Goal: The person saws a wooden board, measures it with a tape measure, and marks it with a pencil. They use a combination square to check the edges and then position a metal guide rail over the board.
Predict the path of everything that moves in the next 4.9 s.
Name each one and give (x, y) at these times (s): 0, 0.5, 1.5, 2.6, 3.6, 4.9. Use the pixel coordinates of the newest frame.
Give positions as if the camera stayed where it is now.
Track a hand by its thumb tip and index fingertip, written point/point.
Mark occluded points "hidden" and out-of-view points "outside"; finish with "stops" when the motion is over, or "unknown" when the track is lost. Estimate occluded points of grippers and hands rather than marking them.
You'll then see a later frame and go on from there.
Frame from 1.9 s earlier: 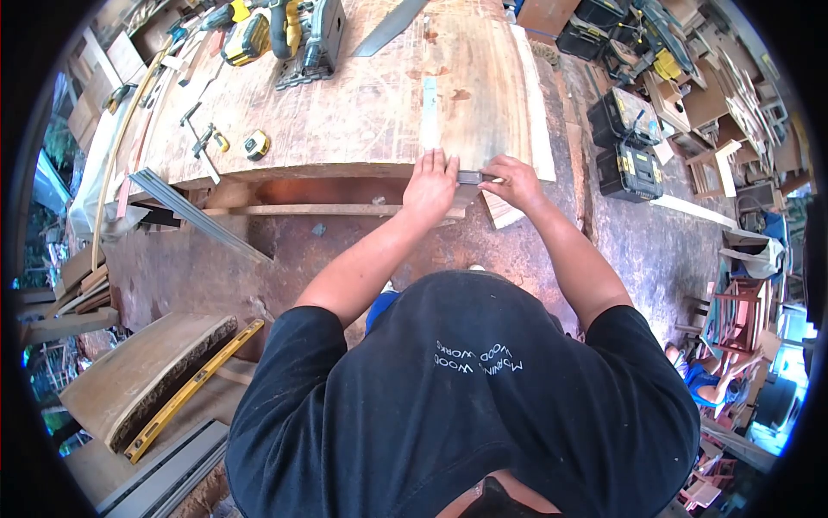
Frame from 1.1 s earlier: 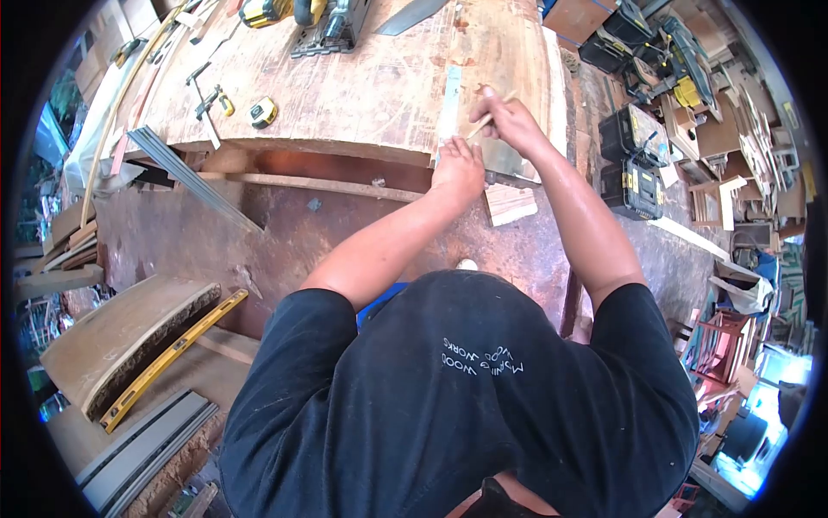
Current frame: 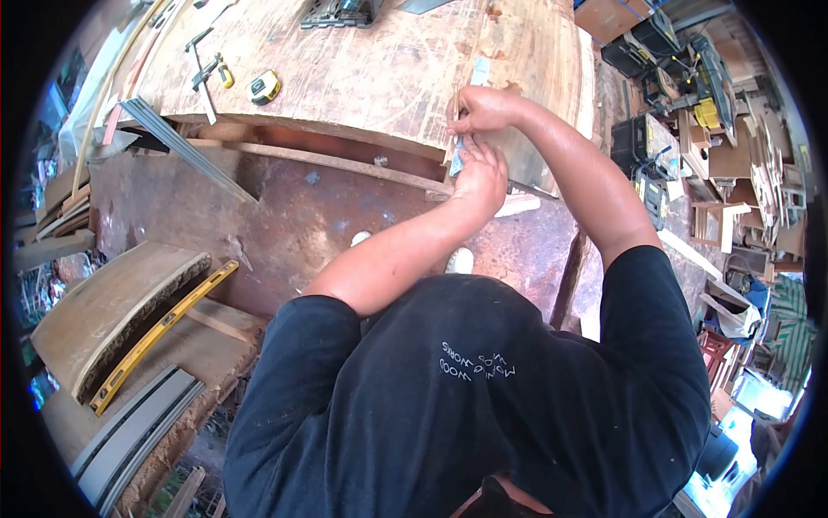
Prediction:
metal try square: (463, 136) (471, 112) (469, 108) (464, 136) (468, 110) (326, 79)
wooden pencil: (458, 114) (481, 45) (481, 42) (455, 105) (482, 35) (354, 77)
left hand: (491, 175)/(493, 144) (490, 174)/(493, 144) (490, 180)/(489, 146) (490, 176)/(492, 144) (491, 177)/(486, 157) (321, 124)/(320, 105)
right hand: (453, 132)/(456, 129) (474, 59)/(478, 57) (476, 53)/(483, 53) (455, 126)/(458, 125) (477, 53)/(481, 49) (365, 75)/(354, 53)

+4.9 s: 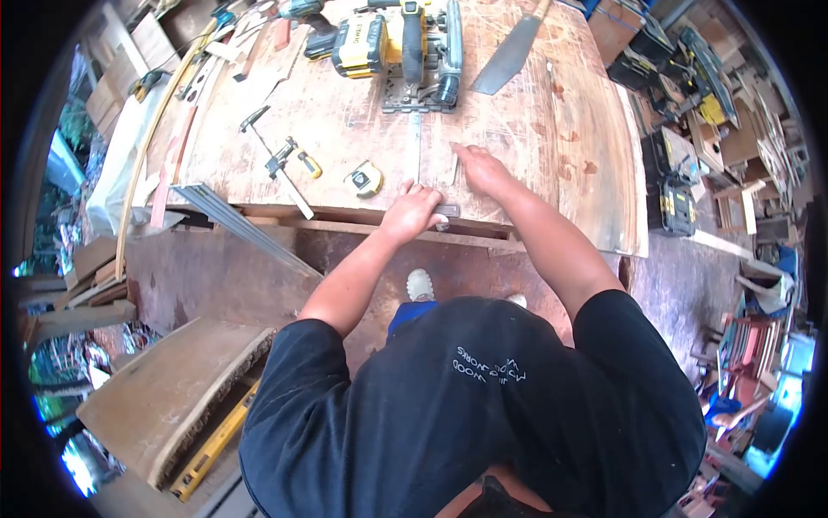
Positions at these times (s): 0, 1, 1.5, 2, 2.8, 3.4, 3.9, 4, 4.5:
metal try square: (418, 166) (335, 117) stops
yellow tape measure: (365, 179) (365, 179) (365, 179) (365, 179) (367, 168) (598, 265) (666, 249) (664, 247) (659, 250)
left hand: (442, 220)/(437, 201) (354, 154)/(351, 138) (413, 255)/(411, 245) (406, 328)/(395, 320) (384, 174)/(366, 149) (582, 247)/(575, 244) (561, 228)/(555, 236) (561, 229)/(554, 236) (558, 227)/(552, 229)
right hand: (473, 169)/(456, 146) (483, 246)/(483, 219) (513, 265)/(504, 241) (559, 313)/(549, 293) (561, 307)/(551, 282) (608, 282)/(601, 250) (669, 263)/(658, 239) stops

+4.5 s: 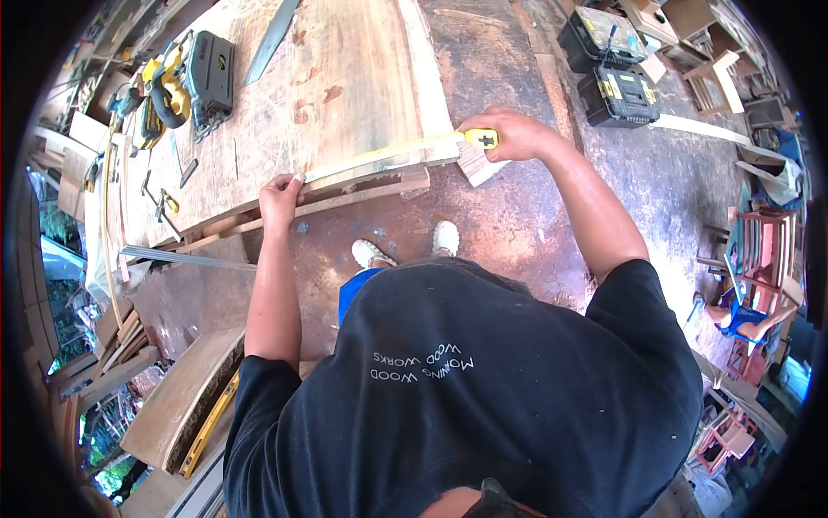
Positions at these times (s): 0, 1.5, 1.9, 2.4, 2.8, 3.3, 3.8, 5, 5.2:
yellow tape measure: (480, 139) (174, 200) (181, 200) stops
live-edge wooden board: (362, 71) (362, 71) (379, 77) (376, 81) (380, 90) (408, 109) (357, 113) (371, 67) (371, 68)
left hand: (300, 177)/(300, 179) (181, 202)/(171, 191) (200, 163)/(190, 150) (286, 55)/(277, 36) (338, 9)/(321, 5) (296, 120)/(266, 129) (277, 185)/(253, 186) (310, 129)/(295, 124) (310, 133)/(296, 126)
right hand: (493, 155)/(463, 128) (220, 218)/(216, 179) (407, 161)/(432, 165) (400, 154)/(405, 168) (406, 155)/(411, 167) (503, 62)/(506, 77) (402, 1)/outside (419, 40)/(428, 33) (421, 43)/(425, 39)

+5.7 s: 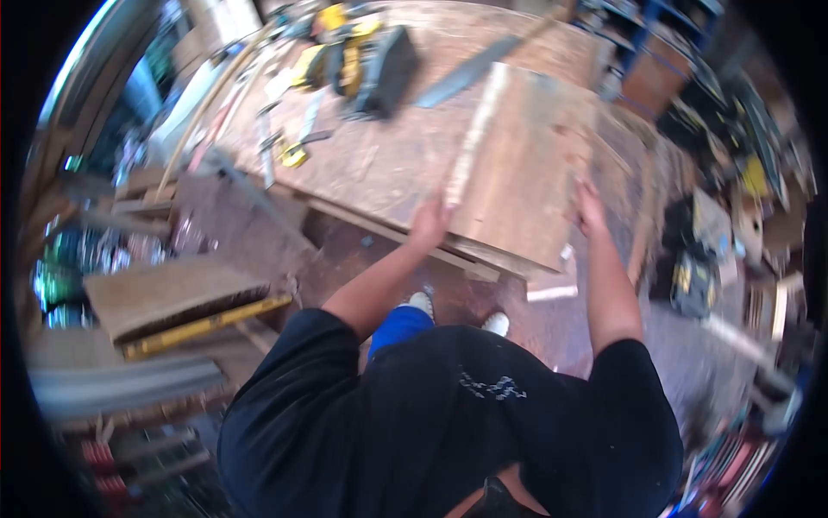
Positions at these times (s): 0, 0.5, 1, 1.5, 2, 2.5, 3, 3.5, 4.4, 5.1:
live-edge wooden board: (521, 162) (548, 161) (476, 151) stops
metal guide rail with black stripes: (259, 201) (259, 201) (259, 201) (265, 205) (247, 252) (231, 289) (451, 171) (528, 174) (544, 178) (512, 211)
left hand: (451, 207)/(438, 186) (326, 174)/(324, 158) (246, 147)/(239, 137) (222, 158)/(224, 149) (195, 237)/(191, 237) (95, 295)/(92, 278) outside (487, 152)/(489, 145) (504, 129)/(508, 131) (521, 125)/(502, 122)
right hand: (576, 178)/(574, 176) (580, 202)/(593, 199) (386, 196)/(387, 167) (375, 209)/(380, 187) (397, 231)/(401, 212) (402, 335)/(398, 291) (523, 330)/(526, 326) (559, 299)/(565, 297) (551, 258)/(560, 270) (539, 302)/(539, 308)

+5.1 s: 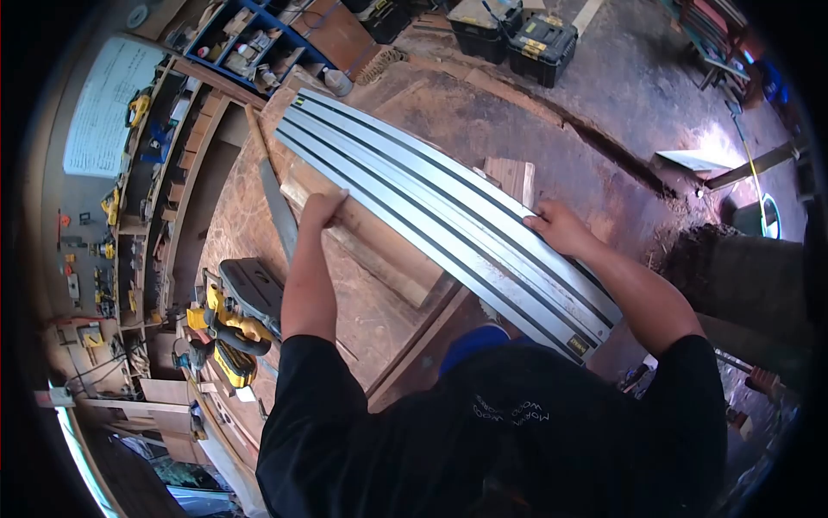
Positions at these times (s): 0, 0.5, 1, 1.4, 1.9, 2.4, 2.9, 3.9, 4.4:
metal guide rail with black stripes: (433, 214) (408, 204) (401, 184) (395, 176) (391, 173) (394, 176) (399, 180) (422, 207) (409, 192)
left hand: (342, 188)/(336, 205) (295, 150)/(282, 153) (296, 146)/(289, 143) stops
right hand: (525, 219)/(532, 219) (497, 197)/(508, 200) stops

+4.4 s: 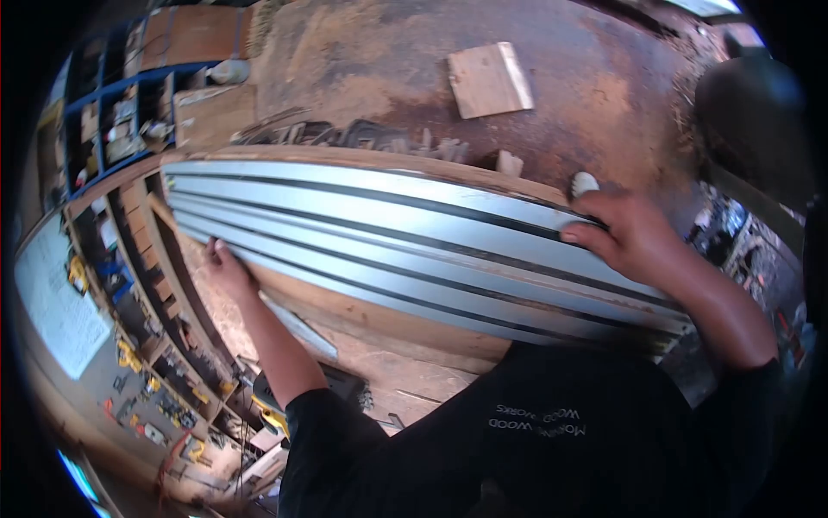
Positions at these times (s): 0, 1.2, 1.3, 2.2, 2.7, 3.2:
metal guide rail with black stripes: (401, 242) (374, 238) (376, 237) (383, 240) (422, 249) (433, 252)

